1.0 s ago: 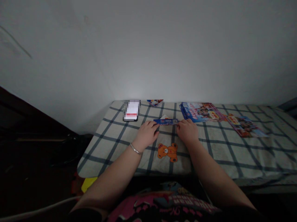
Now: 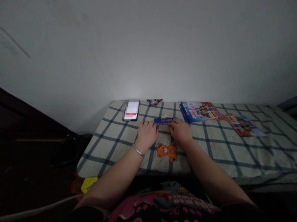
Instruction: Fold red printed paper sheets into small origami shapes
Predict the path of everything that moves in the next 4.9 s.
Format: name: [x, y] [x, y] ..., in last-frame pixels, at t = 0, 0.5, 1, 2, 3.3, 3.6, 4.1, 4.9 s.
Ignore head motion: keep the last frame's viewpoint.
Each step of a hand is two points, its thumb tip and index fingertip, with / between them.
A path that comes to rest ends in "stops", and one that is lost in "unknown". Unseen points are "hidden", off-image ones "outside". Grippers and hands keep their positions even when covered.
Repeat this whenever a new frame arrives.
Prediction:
folded red and blue printed paper: [166, 120] [166, 121] [163, 124] [162, 125] [164, 126] [163, 124] [162, 123] [161, 123]
left hand: [158, 130]/[157, 126] [156, 128]/[155, 128] [155, 127]/[153, 118] [156, 129]/[160, 119] [159, 131]/[161, 131] [162, 134]/[164, 129] [161, 133]/[166, 130] [160, 131]/[164, 126]
right hand: [172, 127]/[168, 125] [179, 124]/[178, 124] [173, 127]/[170, 126] [171, 127]/[168, 123] [172, 126]/[168, 125] [170, 127]/[166, 124] [172, 126]/[168, 122] [172, 135]/[165, 125]

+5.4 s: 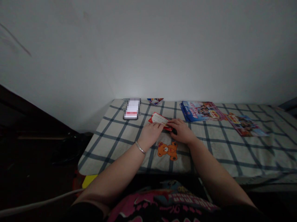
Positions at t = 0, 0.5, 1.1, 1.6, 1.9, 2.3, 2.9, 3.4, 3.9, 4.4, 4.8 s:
left hand: [160, 129]/[163, 126] [160, 130]/[163, 127] [162, 133]/[164, 131] [162, 134]/[164, 132] [162, 134]/[165, 131] [163, 134]/[167, 131] [164, 135]/[168, 131] stops
right hand: [171, 133]/[166, 124] [171, 131]/[167, 128] [171, 129]/[169, 129] [170, 128]/[170, 128] [170, 127]/[171, 128] [170, 126]/[172, 127] [170, 125]/[172, 125] [171, 127]/[172, 118] [175, 125]/[174, 116] stops

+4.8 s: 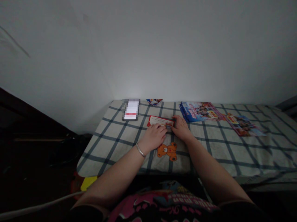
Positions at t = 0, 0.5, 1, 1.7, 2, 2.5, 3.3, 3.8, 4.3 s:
left hand: [165, 136]/[167, 132] [162, 135]/[164, 133] [162, 134]/[166, 127] [161, 133]/[162, 130] [162, 133]/[162, 130] [165, 135]/[164, 133] [160, 132]/[159, 130] [160, 129]/[158, 128] [160, 128]/[158, 127]
right hand: [173, 126]/[172, 118] [174, 126]/[172, 118] [175, 124]/[172, 119] [169, 134]/[166, 128] [172, 130]/[167, 124] [170, 127]/[168, 127] [169, 131]/[167, 131] [168, 127]/[169, 128] [168, 126]/[169, 127]

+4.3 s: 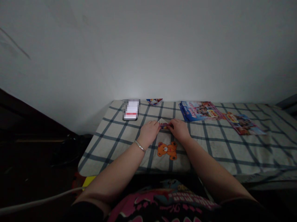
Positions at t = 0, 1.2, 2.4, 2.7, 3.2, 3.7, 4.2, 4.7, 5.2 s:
folded red and blue printed paper: [164, 125] [164, 124] [164, 121] [165, 121] [164, 120] [165, 120] [164, 121] [165, 121] [166, 119]
left hand: [160, 127]/[158, 127] [163, 135]/[168, 128] [166, 136]/[165, 126] [165, 135]/[164, 126] [164, 134]/[164, 126] [164, 134]/[164, 125] [164, 134]/[164, 126] [161, 131]/[161, 127] [159, 131]/[162, 124]
right hand: [168, 126]/[169, 127] [170, 124]/[171, 123] [168, 128]/[165, 126] [168, 129]/[165, 126] [174, 126]/[169, 123] [176, 124]/[174, 122] [170, 127]/[165, 124] [175, 123]/[172, 122] [177, 122]/[176, 115]

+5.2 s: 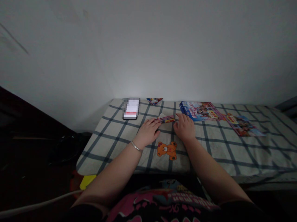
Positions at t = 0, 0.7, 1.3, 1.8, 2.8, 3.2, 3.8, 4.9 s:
folded red and blue printed paper: [166, 119] [163, 120] [163, 120] [162, 123] [163, 124] [164, 125] [162, 124] [165, 124]
left hand: [159, 131]/[162, 124] [154, 126]/[153, 127] [156, 126]/[154, 120] [156, 126]/[154, 117] [157, 127]/[158, 116] [157, 128]/[159, 128] [155, 128]/[158, 127] [158, 127]/[158, 125]
right hand: [177, 122]/[176, 115] [175, 124]/[171, 122] [174, 125]/[170, 123] [172, 127]/[168, 126] [170, 126]/[169, 120] [170, 126]/[167, 123] [170, 126]/[168, 121] [174, 122]/[172, 122]

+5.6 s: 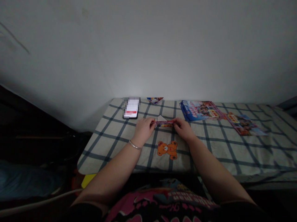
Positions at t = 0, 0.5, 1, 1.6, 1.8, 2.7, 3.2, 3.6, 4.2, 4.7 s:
left hand: [155, 124]/[154, 122] [156, 126]/[155, 123] [155, 127]/[159, 126] [155, 127]/[157, 125] [155, 127]/[155, 123] [156, 126]/[156, 125] [152, 126]/[158, 125] [159, 128]/[158, 125] [161, 130]/[157, 121] [159, 129]/[163, 125]

